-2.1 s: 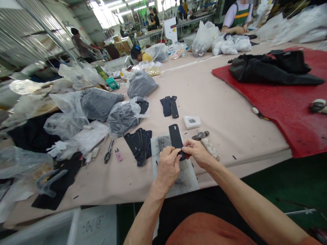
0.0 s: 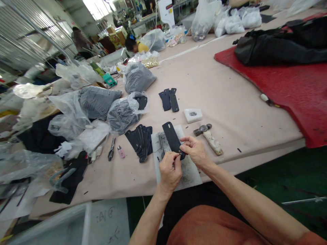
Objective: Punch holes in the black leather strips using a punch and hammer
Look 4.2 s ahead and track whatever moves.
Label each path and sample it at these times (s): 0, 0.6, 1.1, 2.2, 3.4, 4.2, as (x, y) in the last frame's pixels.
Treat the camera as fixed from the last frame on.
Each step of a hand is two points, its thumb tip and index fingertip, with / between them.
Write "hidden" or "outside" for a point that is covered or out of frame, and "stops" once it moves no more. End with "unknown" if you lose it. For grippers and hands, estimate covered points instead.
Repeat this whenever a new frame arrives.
black leather strip: (173, 140) (177, 149) (181, 147) (178, 145) (175, 146) (175, 139)
left hand: (178, 157)/(181, 158) (162, 151)/(162, 149) (164, 151)/(161, 150) (163, 150)/(160, 149) (162, 154)/(162, 155) (167, 153)/(168, 154)
right hand: (180, 146)/(181, 141) (187, 142)/(188, 134) (197, 143)/(196, 133) (195, 139)/(193, 130) (187, 134)/(186, 126) (186, 127)/(185, 121)

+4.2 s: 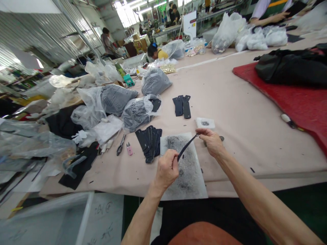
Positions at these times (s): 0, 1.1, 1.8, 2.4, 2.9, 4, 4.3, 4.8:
metal hole punch: (169, 144) (169, 144) (169, 144) (175, 144) (182, 144) (179, 148) (183, 146) (182, 145)
left hand: (178, 158)/(179, 158) (190, 157)/(192, 157) (171, 149)/(169, 149) (179, 147)/(177, 145) (188, 148)/(183, 144) (186, 154)/(184, 149) (190, 151)/(189, 147) (190, 150)/(189, 146)
right hand: (199, 136)/(198, 129) (195, 150)/(198, 152) stops

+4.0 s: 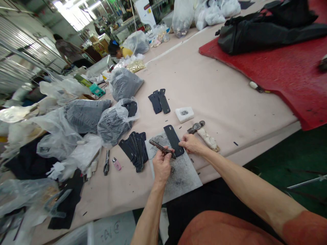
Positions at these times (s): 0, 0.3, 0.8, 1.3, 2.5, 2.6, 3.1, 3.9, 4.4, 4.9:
metal hole punch: (162, 148) (165, 145) (164, 144) (167, 145) (169, 146) (169, 146) (170, 147) (175, 146) (177, 143) (177, 143)
ball-peen hammer with white wrapped handle: (204, 135) (204, 135) (204, 135) (204, 135) (204, 135) (204, 135) (204, 135) (203, 136) (200, 138) (189, 123)
left hand: (171, 152)/(168, 147) (174, 147)/(172, 143) (174, 146)/(173, 143) (175, 147)/(175, 144) (176, 148)/(178, 146) (176, 148)/(178, 145) (177, 149)/(179, 146) (178, 150)/(181, 146) (179, 150)/(182, 149) (179, 150)/(181, 151)
right hand: (180, 144)/(183, 144) (180, 144)/(183, 144) (180, 144)/(183, 144) (179, 144)/(183, 144) (182, 145)/(183, 143) (182, 145)/(183, 143) (182, 145)/(183, 143) (207, 144)/(208, 137) (202, 144)/(202, 139) (198, 137)/(193, 116)

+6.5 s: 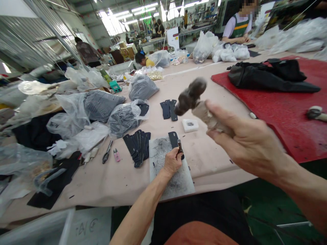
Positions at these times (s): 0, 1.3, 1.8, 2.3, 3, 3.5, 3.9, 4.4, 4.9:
metal hole punch: (180, 147) (180, 152) (180, 149) (179, 148) (169, 144) (157, 152) (160, 155) stops
ball-peen hammer with white wrapped handle: (204, 111) (192, 143) (188, 135) (199, 131) (207, 149) stops
left hand: (180, 154)/(182, 154) (180, 154)/(182, 154) (180, 153)/(182, 154) (180, 154)/(182, 155) (176, 149)/(177, 148) (163, 156)/(160, 156) (178, 159)/(182, 155) (144, 158)/(146, 162) (146, 183)/(147, 185)
right hand: (213, 132)/(207, 101) (208, 152)/(190, 138) (203, 149)/(188, 131) (208, 146)/(202, 129) (185, 157)/(184, 156) (185, 158)/(188, 158) (182, 159)/(185, 159) (185, 157)/(188, 158) (182, 156)/(184, 157)

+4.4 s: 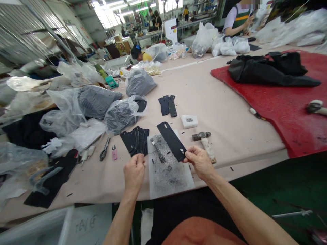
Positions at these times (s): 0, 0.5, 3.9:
black leather strip: (172, 142) (168, 141) (142, 229)
left hand: (141, 154)/(144, 158) (145, 179)/(146, 181) (147, 234)/(154, 239)
right hand: (184, 152)/(187, 153) (181, 152)/(183, 153) (147, 205)/(147, 197)

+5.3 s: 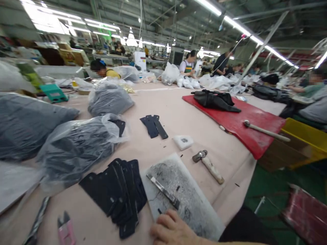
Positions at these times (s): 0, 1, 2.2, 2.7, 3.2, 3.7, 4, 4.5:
black leather strip: hidden hidden (140, 216) (197, 184) (191, 185) (193, 191) stops
metal hole punch: (163, 191) (163, 191) (163, 191) (163, 191) (163, 191) (162, 191) (159, 190) (170, 162)
right hand: outside/(158, 243) outside (195, 215)/(186, 209) (195, 176)/(190, 175) (190, 176)/(186, 169) stops

